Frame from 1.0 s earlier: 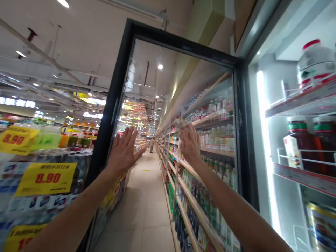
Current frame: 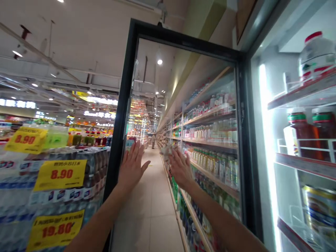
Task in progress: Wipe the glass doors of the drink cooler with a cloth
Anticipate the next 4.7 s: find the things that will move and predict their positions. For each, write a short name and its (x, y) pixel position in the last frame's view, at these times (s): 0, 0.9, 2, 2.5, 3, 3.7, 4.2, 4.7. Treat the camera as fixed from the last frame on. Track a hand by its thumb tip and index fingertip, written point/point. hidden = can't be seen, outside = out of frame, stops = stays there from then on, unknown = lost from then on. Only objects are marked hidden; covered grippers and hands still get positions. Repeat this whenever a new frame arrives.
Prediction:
small pale patterned cloth: (169, 151) (135, 206) (234, 167) (211, 168) (196, 174) (195, 165) (187, 161) (167, 151)
left hand: (149, 161)/(143, 145) (129, 184)/(131, 169) (151, 192)/(146, 178) (151, 191)/(145, 175) (151, 192)/(145, 176) (150, 192)/(145, 177) (150, 192)/(145, 177) (145, 192)/(144, 176)
right hand: (175, 162)/(169, 152) (138, 217)/(127, 213) (221, 171)/(230, 161) (198, 179)/(204, 166) (190, 187)/(192, 173) (192, 179)/(191, 166) (187, 174)/(182, 164) (165, 165)/(160, 154)

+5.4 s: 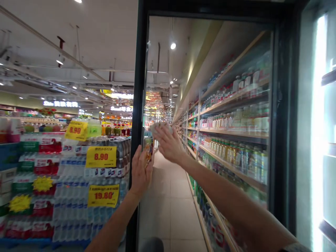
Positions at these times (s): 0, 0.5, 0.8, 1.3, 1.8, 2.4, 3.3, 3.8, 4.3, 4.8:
small pale patterned cloth: (159, 130) (174, 129) (193, 97) (223, 92) (219, 105) (251, 116) (196, 127) (231, 122) (201, 131) (195, 131)
left hand: (149, 163)/(145, 149) (159, 138)/(156, 127) (161, 139)/(157, 127) (168, 126)/(163, 115) stops
right hand: (157, 148)/(152, 138) (174, 142)/(169, 130) (190, 113)/(187, 100) (216, 105)/(218, 94) (214, 119)/(212, 108) (243, 121)/(248, 111) (196, 141)/(191, 130) (224, 133)/(224, 122) (199, 145)/(195, 134) (194, 146)/(190, 134)

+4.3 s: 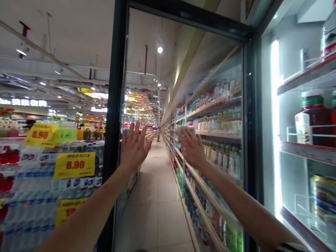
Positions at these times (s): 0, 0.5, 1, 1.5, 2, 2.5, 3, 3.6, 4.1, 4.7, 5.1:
small pale patterned cloth: (185, 134) (180, 134) (171, 140) (148, 127) (147, 135) (134, 143) (148, 151) (175, 174) (180, 171) (156, 141) (140, 141)
left hand: (151, 140)/(147, 126) (152, 140)/(147, 126) (154, 140)/(152, 126) (156, 134)/(154, 122) (156, 147)/(158, 132) (144, 154)/(143, 139) (156, 162)/(158, 148) (173, 181)/(183, 174) (179, 180)/(188, 172) (164, 156)/(168, 143) (150, 154)/(151, 140)
right hand: (183, 148)/(179, 137) (178, 148)/(174, 137) (168, 157)/(163, 143) (193, 145)/(194, 133) (194, 145)/(194, 134) (193, 145)/(192, 134) (194, 146)/(193, 135) stops

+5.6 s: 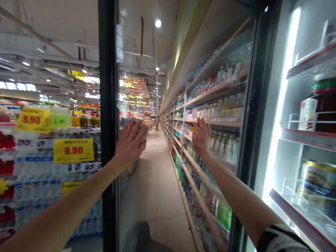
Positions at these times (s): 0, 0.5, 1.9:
small pale patterned cloth: (136, 128) (165, 139) (176, 173)
left hand: (146, 143)/(148, 130) (165, 153)/(172, 143) (170, 143)/(179, 131)
right hand: (194, 132)/(192, 122) (194, 133)/(192, 123) (198, 131)/(198, 118)

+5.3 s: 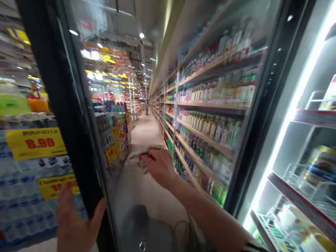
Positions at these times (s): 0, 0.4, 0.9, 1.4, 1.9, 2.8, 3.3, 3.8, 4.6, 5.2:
small pale patterned cloth: (143, 156) (189, 115) (202, 113) (224, 116) (241, 121) (222, 132) (236, 138) (245, 149) (187, 172) (221, 157)
left hand: (108, 189)/(81, 179) (129, 156)/(129, 139) (153, 149)/(150, 129) (150, 144)/(149, 126) (149, 141)/(146, 125) (149, 142)/(146, 126) (150, 141)/(147, 124) (156, 155)/(155, 140) (145, 169)/(142, 153) (137, 179)/(134, 165)
right hand: (150, 157)/(146, 153) (192, 120)/(195, 108) (198, 117)/(197, 106) (202, 128)/(204, 115) (211, 126)/(213, 116) (207, 137)/(214, 126) (214, 141)/(223, 130) (217, 151)/(228, 139) (184, 177)/(180, 167) (199, 163)/(207, 151)

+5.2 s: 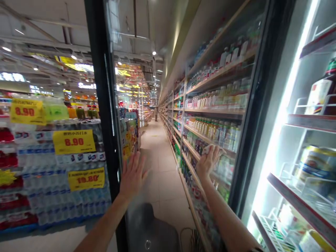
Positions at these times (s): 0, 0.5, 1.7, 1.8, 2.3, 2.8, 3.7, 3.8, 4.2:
small pale patterned cloth: (213, 151) (147, 157) (135, 124) (146, 105) (219, 92) (245, 94) (221, 84) (226, 89) (226, 92)
left hand: (146, 169)/(145, 156) (127, 184)/(126, 171) (131, 158)/(126, 144) (132, 151)/(125, 136) (146, 121)/(138, 106) (150, 123)/(139, 106) (145, 126)/(139, 111) (146, 126)/(139, 110) (148, 127)/(139, 111)
right hand: (198, 159)/(204, 148) (146, 172)/(139, 166) (138, 139)/(130, 132) (141, 126)/(133, 115) (204, 97)/(207, 85) (230, 90)/(235, 82) (210, 87)/(214, 74) (211, 91)/(216, 80) (216, 94)/(224, 83)

